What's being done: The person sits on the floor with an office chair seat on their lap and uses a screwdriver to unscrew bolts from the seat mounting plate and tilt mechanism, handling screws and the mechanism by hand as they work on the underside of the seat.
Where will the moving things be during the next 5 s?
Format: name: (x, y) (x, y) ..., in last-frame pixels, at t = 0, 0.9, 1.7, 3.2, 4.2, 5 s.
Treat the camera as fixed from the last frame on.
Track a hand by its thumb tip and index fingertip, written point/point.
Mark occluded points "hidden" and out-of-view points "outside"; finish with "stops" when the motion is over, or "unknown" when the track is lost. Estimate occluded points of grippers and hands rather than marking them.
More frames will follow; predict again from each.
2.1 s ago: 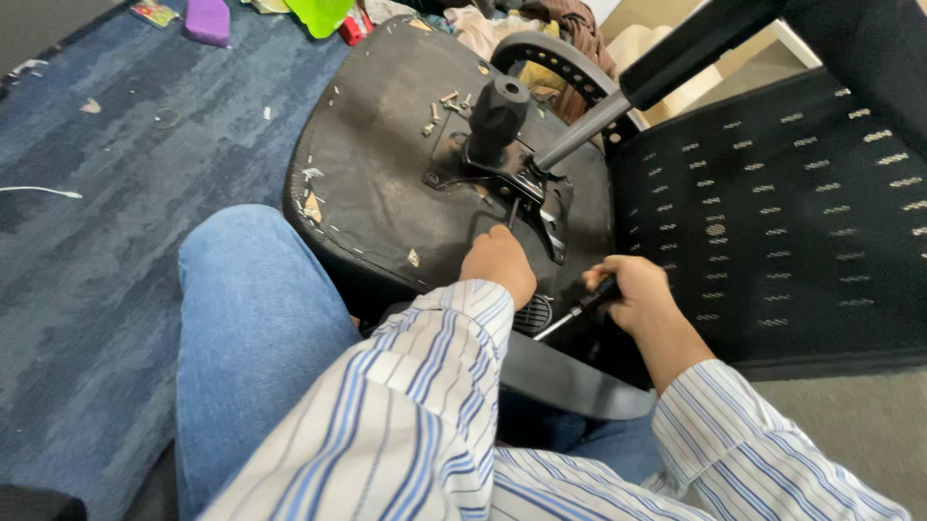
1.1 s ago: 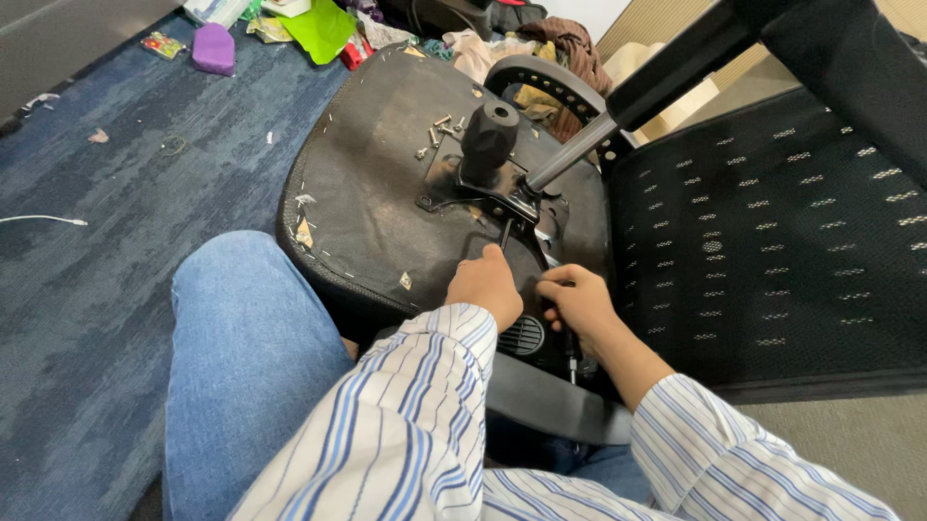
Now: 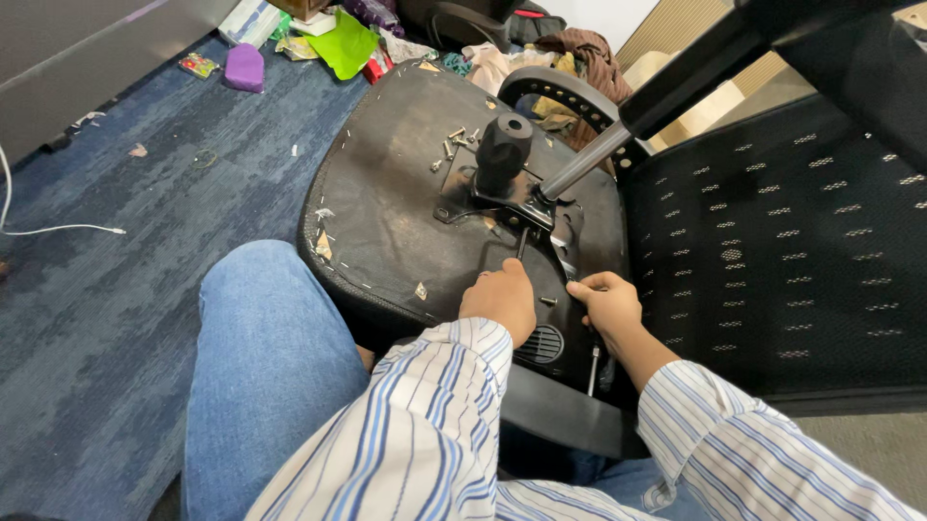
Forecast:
right hand: (569, 287)/(579, 290) (568, 292)/(574, 273) stops

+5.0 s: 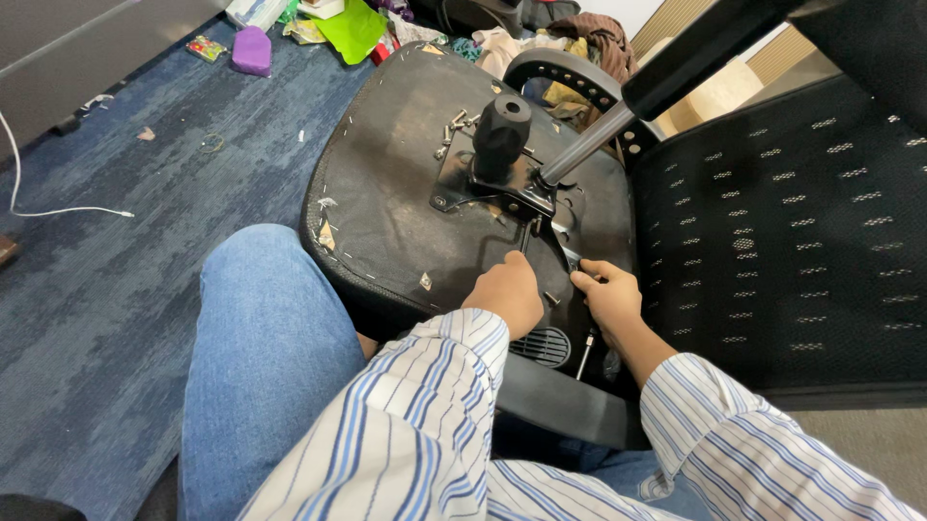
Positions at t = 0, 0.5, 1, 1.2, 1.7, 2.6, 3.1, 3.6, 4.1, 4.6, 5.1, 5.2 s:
black-handled screwdriver: (592, 331) (593, 332) (601, 325) (613, 314) (638, 248) (573, 270) (572, 284) (578, 293) (571, 288) (563, 293) (560, 285) (560, 283)
black office chair with mesh back: (558, 214) (556, 212) (560, 206) (560, 204) (568, 199) (566, 209) (568, 210) (570, 221) stops
left hand: (528, 297)/(513, 278) (502, 259)/(490, 241) (418, 263)/(417, 243) (426, 265)/(425, 251) (463, 281)/(461, 276) (476, 304)/(475, 297) (495, 320)/(494, 310) (491, 314)/(494, 311) (494, 314)/(493, 312) (501, 315)/(500, 311) stops
right hand: (573, 277)/(580, 263) (572, 281)/(580, 263) (585, 286)/(585, 257) (588, 263)/(584, 249) (671, 218)/(681, 174) (598, 258)/(632, 200) (590, 274)/(613, 217) (597, 284)/(630, 226) (586, 282)/(611, 244) (575, 270)/(605, 266) (568, 235)/(595, 263) (562, 239)/(589, 261)

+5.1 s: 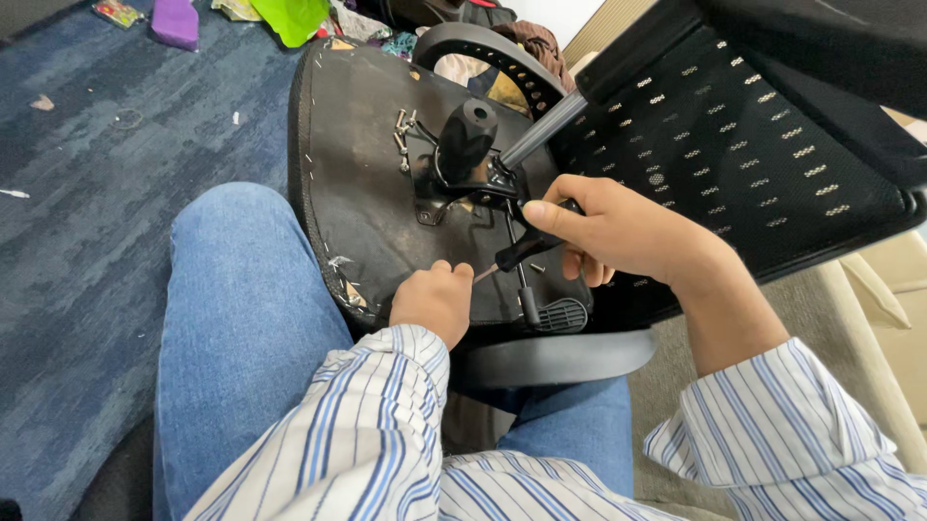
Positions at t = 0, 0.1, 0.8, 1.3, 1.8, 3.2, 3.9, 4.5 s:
black-handled screwdriver: (519, 252) (519, 250) (518, 249) (524, 249) (508, 247) (536, 233) (546, 247) (533, 243)
left hand: (454, 293)/(455, 285) (456, 294)/(456, 285) (458, 295)/(459, 286) (458, 298)/(460, 286) (459, 300)/(459, 283) (537, 256)/(516, 221) (565, 269)/(529, 228) (536, 262)/(520, 239)
right hand: (525, 205)/(546, 230) (520, 209)/(542, 228) (526, 229)/(533, 223) (542, 239)/(539, 227) (516, 218)/(511, 214) (541, 210)/(538, 192) (538, 229)/(531, 204) (522, 219)/(532, 228)

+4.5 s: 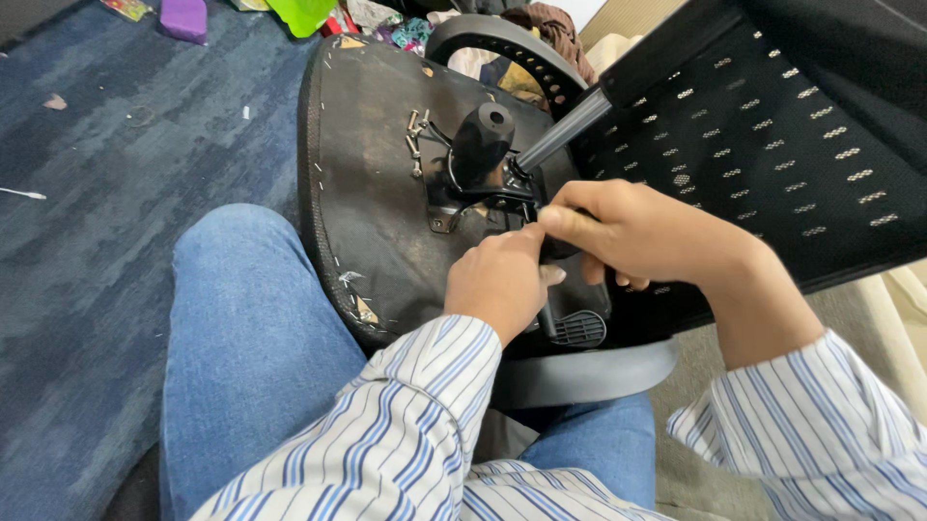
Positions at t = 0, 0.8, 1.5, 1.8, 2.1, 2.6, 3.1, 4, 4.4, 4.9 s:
right hand: (541, 225)/(551, 234) (549, 215)/(563, 243) (562, 199)/(578, 238) (564, 244)/(551, 234) (563, 220)/(570, 225) (564, 257)/(550, 240) (559, 226)/(563, 223) (574, 247)/(565, 231) (566, 222)/(569, 236) (575, 210)/(575, 240)

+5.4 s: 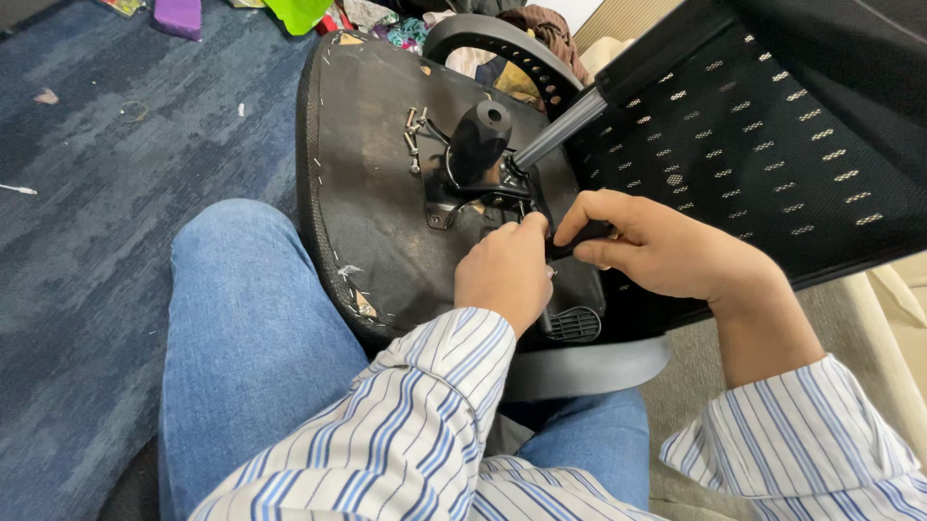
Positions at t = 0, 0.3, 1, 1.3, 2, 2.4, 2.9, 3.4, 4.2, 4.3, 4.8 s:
left hand: (549, 273)/(537, 245) (549, 275)/(533, 243) (537, 267)/(537, 246) (542, 273)/(541, 252) (553, 280)/(546, 258) (556, 283)/(544, 263) (548, 270)/(537, 241) (552, 267)/(538, 237) (551, 268)/(541, 234) (551, 268)/(539, 230) (546, 263)/(530, 238)
right hand: (569, 250)/(555, 238) (576, 211)/(573, 246) (573, 221)/(568, 241) (564, 255)/(554, 238) (565, 264)/(562, 245) (576, 219)/(588, 248) (569, 226)/(569, 216) (568, 233)/(564, 204) (564, 254)/(553, 224) (560, 240)/(566, 220) (538, 240)/(533, 222)

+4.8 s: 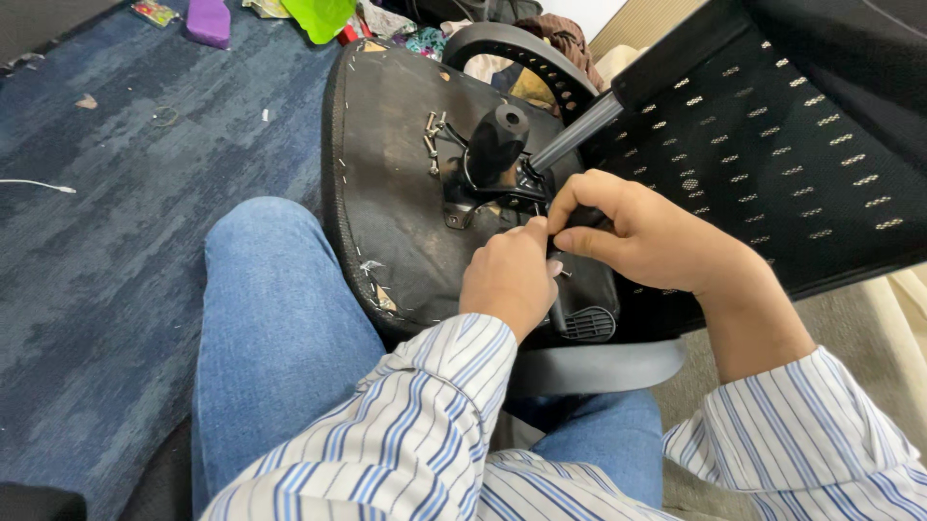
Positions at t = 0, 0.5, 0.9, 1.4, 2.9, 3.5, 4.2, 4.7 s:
black-handled screwdriver: (558, 240) (559, 238) (567, 247) (564, 240) (565, 233) (579, 242) (577, 246) (565, 235)
right hand: (551, 239)/(547, 222) (563, 222)/(562, 220) (579, 215)/(589, 235) (585, 221)/(578, 217) (571, 200)/(578, 220) (588, 185)/(588, 231) (576, 243)/(594, 240) (572, 239)/(578, 205)

